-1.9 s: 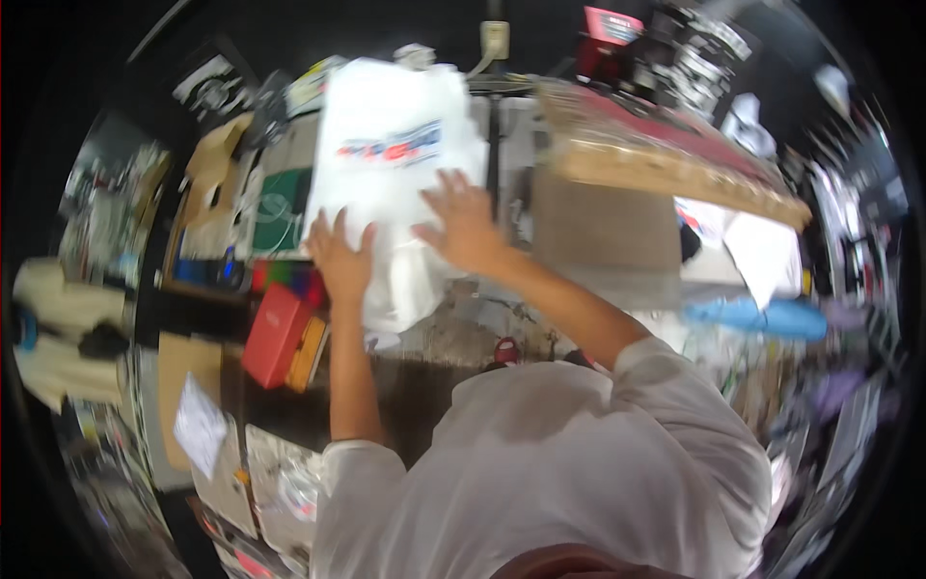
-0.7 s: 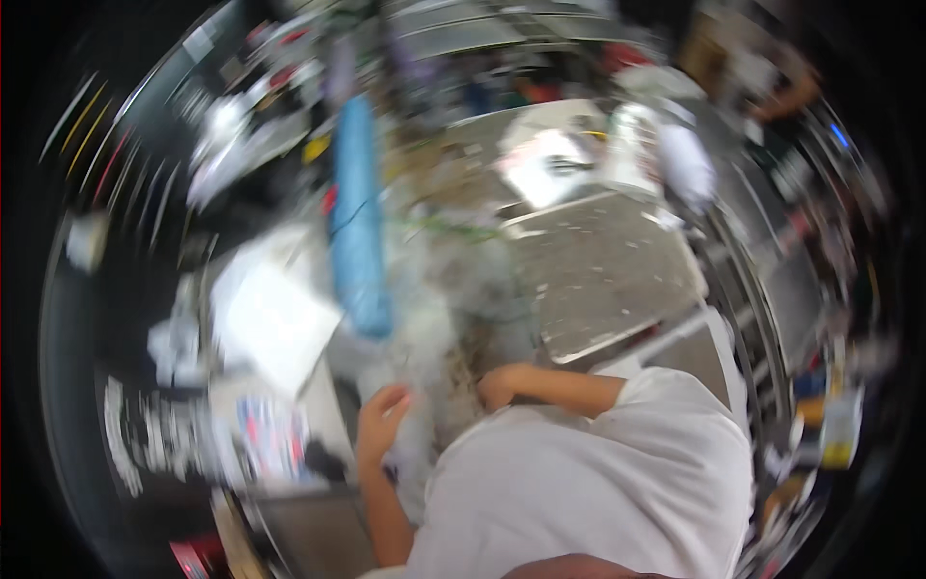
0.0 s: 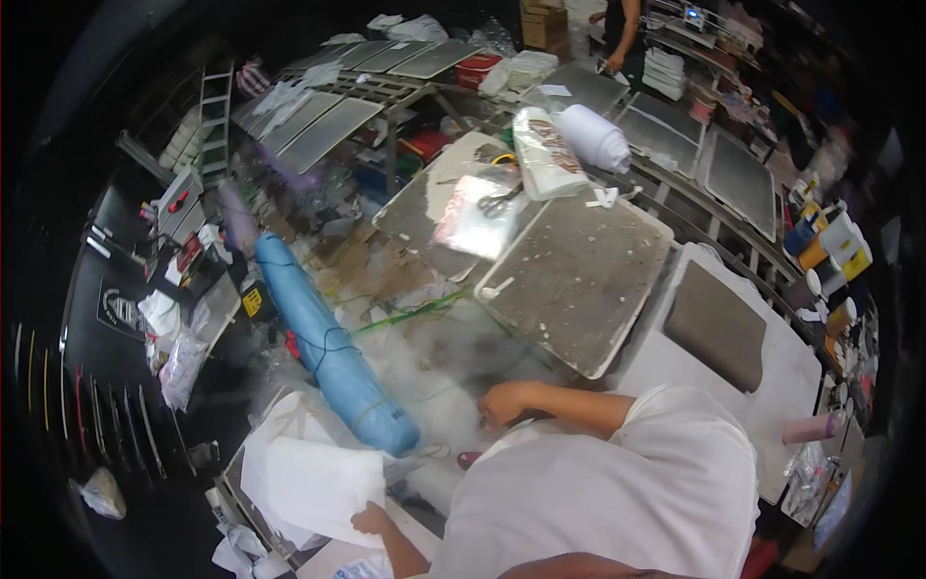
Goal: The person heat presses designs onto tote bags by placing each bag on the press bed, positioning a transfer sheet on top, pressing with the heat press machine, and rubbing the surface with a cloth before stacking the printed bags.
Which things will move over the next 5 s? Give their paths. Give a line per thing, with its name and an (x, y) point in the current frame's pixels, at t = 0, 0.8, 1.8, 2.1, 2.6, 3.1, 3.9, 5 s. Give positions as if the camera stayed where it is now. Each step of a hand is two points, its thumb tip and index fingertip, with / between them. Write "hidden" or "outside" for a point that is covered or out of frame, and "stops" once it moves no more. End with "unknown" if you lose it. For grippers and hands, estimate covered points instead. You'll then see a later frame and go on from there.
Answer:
white tote bag: (326, 489) (313, 515) (324, 513) (324, 516) (377, 505) (388, 507) outside outside
left hand: (366, 503)/(358, 515) (384, 541)/(378, 548) (413, 518)/(406, 519) (407, 536)/(406, 536) (386, 533)/(400, 526) (415, 516)/(402, 514) outside outside
right hand: (490, 429)/(482, 412) (301, 497)/(300, 493) (420, 520)/(410, 508) (423, 509)/(414, 501) (457, 494)/(455, 492) (457, 459)/(469, 453) (521, 564)/(502, 575) outside/(498, 576)

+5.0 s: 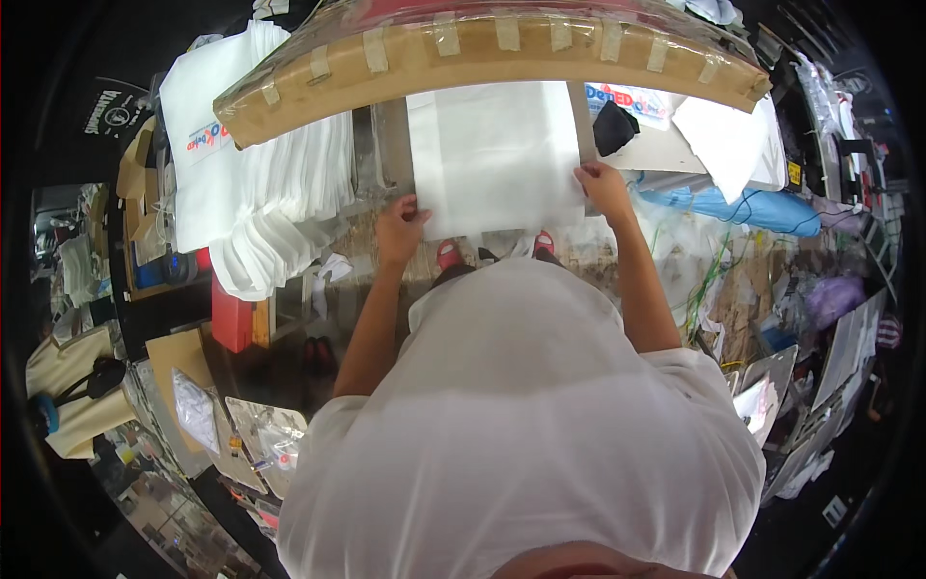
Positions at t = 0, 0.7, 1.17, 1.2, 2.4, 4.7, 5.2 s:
white tote bag: (495, 153) (492, 146) (493, 147) (493, 146) (491, 140) (495, 218) (495, 218)
red heat press lid with lever handle: (489, 29) (489, 29) (489, 29) (489, 29) (489, 29) (463, 100) (477, 97)
left hand: (430, 212)/(415, 196) (433, 214)/(417, 204) (433, 209)/(416, 199) (434, 209)/(416, 199) (505, 175)/(496, 148) unknown
right hand: (574, 175)/(581, 171) (569, 193)/(580, 183) (570, 187)/(581, 179) (570, 187)/(581, 180) (522, 177)/(524, 151) (585, 202)/(583, 198) (578, 203)/(578, 200)

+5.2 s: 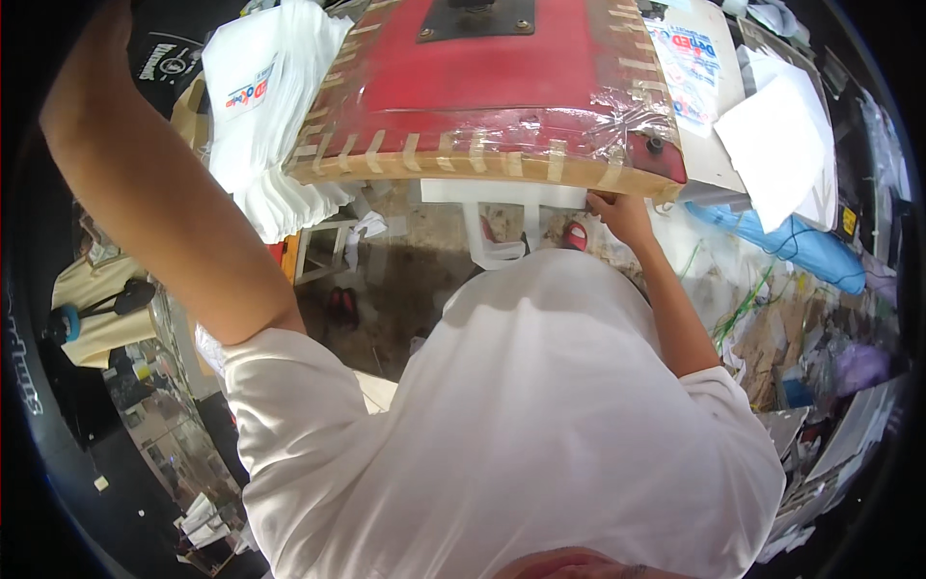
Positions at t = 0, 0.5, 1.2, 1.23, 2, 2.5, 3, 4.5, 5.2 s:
red heat press lid with lever handle: (483, 75) (472, 71) (531, 56) (530, 54) (499, 59) (492, 77) (497, 73) (532, 101) (509, 12)
DepEd logo transfer sheet: hidden hidden (674, 65) (669, 67) (570, 63) (430, 139) (453, 148) (693, 253) (519, 228)
right hand: (593, 197)/(596, 194) (644, 187)/(647, 175) (679, 100)/(698, 96) (678, 98)/(699, 93) (550, 120)/(554, 103) (512, 176)/(504, 155) (493, 206)/(499, 158) (703, 264)/(706, 233) (563, 289)/(549, 256)

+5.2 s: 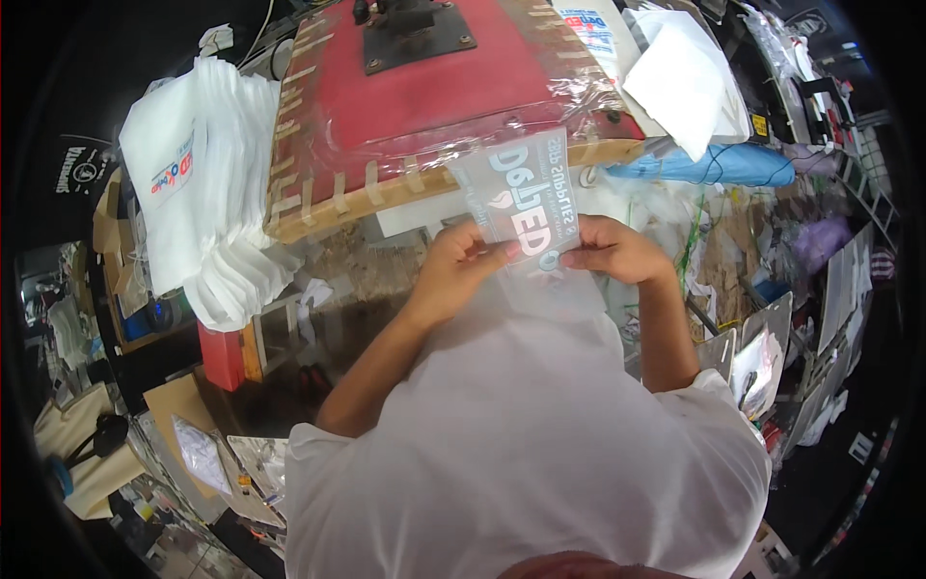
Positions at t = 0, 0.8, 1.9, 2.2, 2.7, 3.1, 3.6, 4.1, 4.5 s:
DepEd logo transfer sheet: (524, 214) (456, 212) (428, 116) (429, 109) (433, 109) stops
left hand: (513, 247)/(517, 228) (425, 220)/(437, 196) (464, 165)/(437, 130) (463, 167)/(433, 131) (459, 173)/(427, 139) stops
right hand: (564, 266)/(538, 242) (501, 199)/(495, 178) (474, 141)/(483, 105) (470, 160)/(486, 120) (471, 163)/(490, 122) stops

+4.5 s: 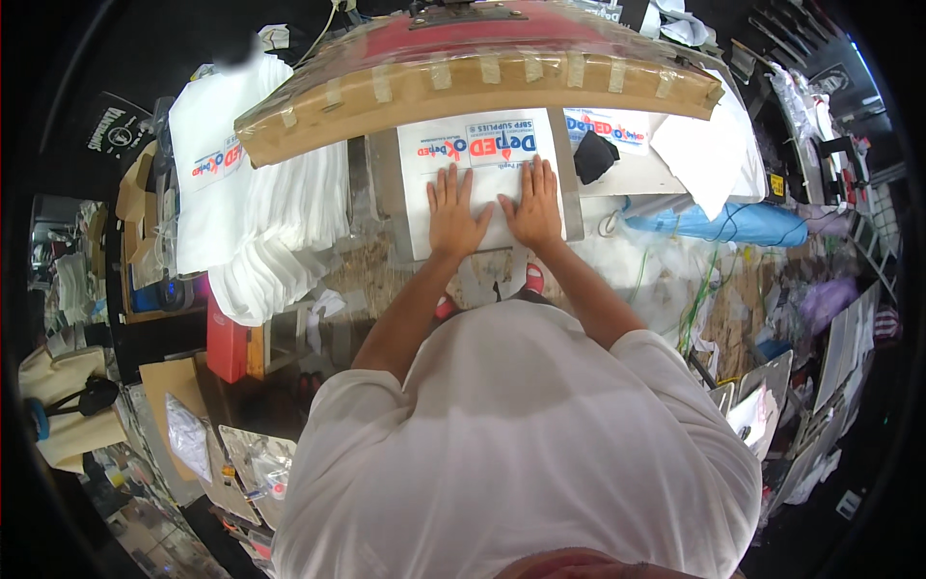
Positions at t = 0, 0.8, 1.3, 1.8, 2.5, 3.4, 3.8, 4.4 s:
red heat press lid with lever handle: (477, 51) (477, 51) (484, 48) (494, 87) (469, 138) (490, 147) (479, 144) (479, 143)
left hand: (490, 206)/(468, 171) (493, 204)/(471, 170) (490, 203)/(468, 169) (523, 235)/(505, 198) (535, 239)/(524, 184) (532, 232)/(522, 200) (516, 209)/(503, 175) (514, 201)/(496, 173)
right hand: (504, 197)/(530, 162) outside outside outside (505, 256)/(501, 237) (502, 227)/(502, 210) (493, 216)/(496, 202) (484, 111)/(493, 83)

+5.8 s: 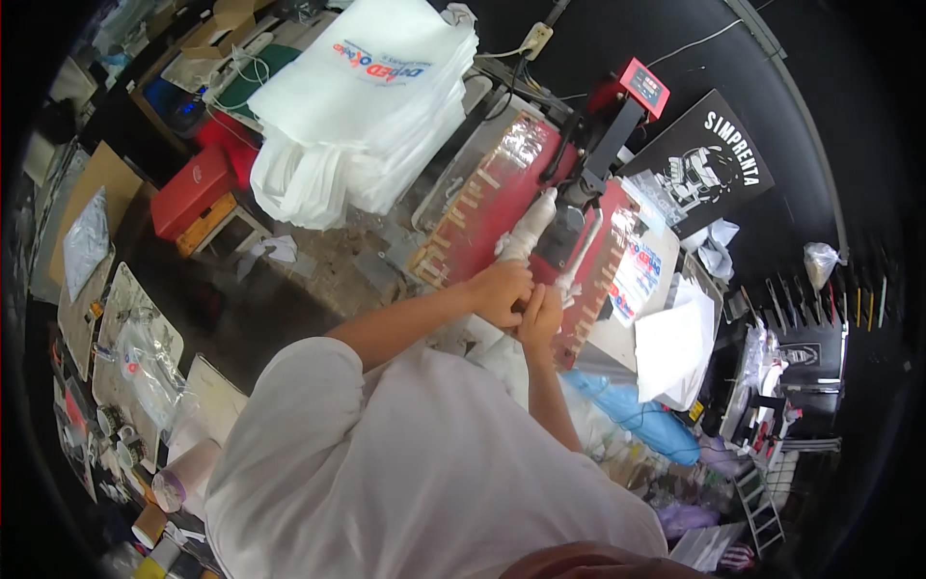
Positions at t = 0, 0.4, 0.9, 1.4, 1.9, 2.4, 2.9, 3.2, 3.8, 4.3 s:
left hand: (520, 314)/(523, 303) (542, 310)/(551, 275) (542, 320)/(546, 285) (523, 299)/(532, 274) (554, 223)/(563, 203) (553, 213)/(556, 186) (542, 209)/(542, 178) (550, 204)/(547, 178) (510, 255)/(500, 269) (339, 356)/(334, 363)
right hand: (539, 283)/(536, 286) (518, 288)/(527, 275) (515, 293)/(520, 284) (488, 293)/(495, 282) (571, 344)/(565, 348) (467, 328)/(479, 332) (580, 425)/(573, 428) (540, 500)/(533, 506) (483, 347)/(493, 343) (409, 370)/(410, 362)

